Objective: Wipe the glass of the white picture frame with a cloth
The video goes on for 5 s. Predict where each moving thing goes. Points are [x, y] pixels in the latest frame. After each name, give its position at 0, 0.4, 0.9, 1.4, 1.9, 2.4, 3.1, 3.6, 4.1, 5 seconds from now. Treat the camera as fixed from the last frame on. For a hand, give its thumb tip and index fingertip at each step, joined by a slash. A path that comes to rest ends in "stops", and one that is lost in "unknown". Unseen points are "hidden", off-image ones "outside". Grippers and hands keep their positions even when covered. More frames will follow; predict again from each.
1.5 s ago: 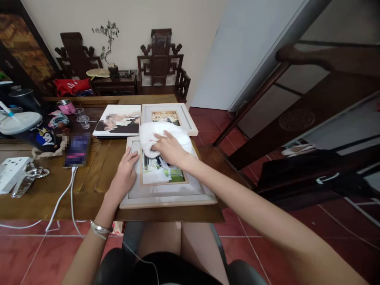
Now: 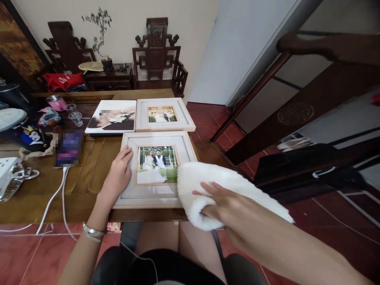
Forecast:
white fluffy cloth: [224, 192] [191, 133] [209, 167] [173, 191] [227, 195] [193, 133] [195, 186] [176, 138] [185, 184] [180, 184]
right hand: [232, 217]/[200, 217] [196, 148]/[180, 142] [212, 191]/[190, 189] [157, 221]/[149, 219] [214, 222]/[201, 223] [194, 148]/[179, 142] [192, 219]/[176, 212] [174, 154]/[160, 149] [189, 213]/[166, 213] [198, 203]/[167, 209]

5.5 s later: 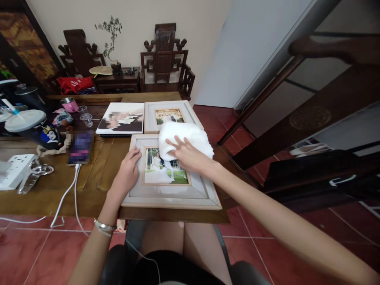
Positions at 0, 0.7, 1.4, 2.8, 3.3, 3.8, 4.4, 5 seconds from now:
white fluffy cloth: [184, 141] [178, 152] [175, 179] [163, 190] [184, 192] [241, 195] [158, 132] [205, 137]
left hand: [134, 163]/[144, 154] [134, 163]/[144, 154] [135, 162]/[144, 154] [137, 155]/[141, 148] [141, 160]/[144, 152] [136, 164]/[144, 152] stops
right hand: [184, 157]/[167, 154] [178, 169]/[158, 164] [182, 203]/[157, 201] [141, 217]/[136, 209] [166, 224]/[158, 216] [230, 219]/[211, 218] [155, 148]/[145, 151] [203, 146]/[190, 148]

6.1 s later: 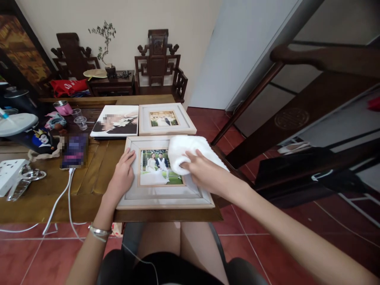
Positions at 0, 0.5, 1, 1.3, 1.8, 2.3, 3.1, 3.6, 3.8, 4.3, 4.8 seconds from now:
white fluffy cloth: [193, 155] [192, 154] [205, 189] [188, 148] [196, 176] [178, 147] [171, 159] [173, 179] [169, 182] [154, 148] [156, 166]
left hand: [130, 165]/[138, 155] [130, 166]/[139, 155] [130, 165]/[139, 154] [130, 166]/[138, 155] [130, 166]/[140, 154] [130, 166]/[140, 154] [131, 165]/[139, 154] [132, 164]/[139, 154] [135, 161]/[138, 153] [134, 162]/[132, 143] [130, 165]/[133, 145]
right hand: [197, 171]/[182, 170] [198, 166]/[181, 164] [224, 219]/[193, 213] [197, 168]/[178, 160] [199, 202]/[179, 201] [178, 164]/[163, 159] [172, 177]/[153, 172] [175, 204]/[155, 201] [171, 206]/[151, 204] [140, 166]/[133, 160] [149, 190]/[140, 188]

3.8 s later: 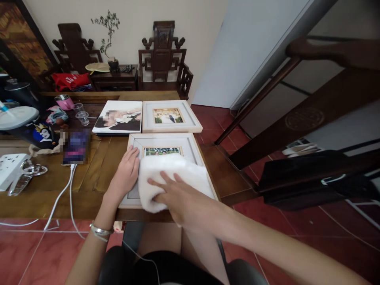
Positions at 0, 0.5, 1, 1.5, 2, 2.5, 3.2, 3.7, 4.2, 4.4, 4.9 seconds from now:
white fluffy cloth: [173, 181] [158, 145] [160, 165] [192, 189] [167, 146] [178, 186] [194, 157] [189, 158] [190, 166] [187, 187] [164, 148]
left hand: [138, 159]/[141, 150] [137, 160]/[136, 140] [133, 163]/[137, 142] [140, 160]/[143, 151] stops
right hand: [175, 206]/[154, 203] [142, 164]/[136, 158] [152, 189]/[142, 186] [200, 217]/[180, 223] [169, 161]/[151, 160] [212, 205]/[180, 211] [194, 178]/[177, 174] [191, 178]/[170, 169] [192, 186]/[171, 183] [193, 213]/[169, 211] [162, 166]/[147, 162]

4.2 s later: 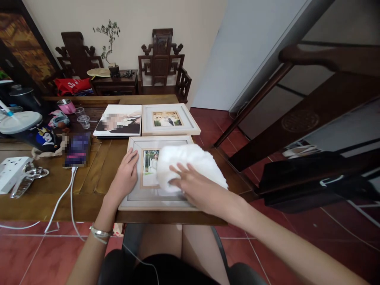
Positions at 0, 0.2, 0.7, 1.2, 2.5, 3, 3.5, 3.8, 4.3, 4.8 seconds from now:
white fluffy cloth: [189, 168] [185, 188] [163, 150] [185, 179] [216, 176] [213, 174] [168, 190] [186, 164] [155, 151] [194, 195]
left hand: [135, 164]/[142, 154] [135, 164]/[142, 154] [135, 163]/[142, 154] [135, 164]/[142, 154] [133, 165]/[141, 153] [132, 166]/[140, 153] [134, 163]/[140, 154] [139, 161]/[142, 151] [134, 164]/[132, 142] [140, 161]/[141, 151]
right hand: [190, 188]/[170, 185] [191, 214]/[168, 212] [161, 168]/[146, 164] [205, 202]/[174, 202] [222, 196]/[202, 200] [219, 195]/[196, 195] [158, 219]/[147, 212] [186, 180]/[169, 180] [139, 168]/[135, 166] [183, 224]/[176, 223]

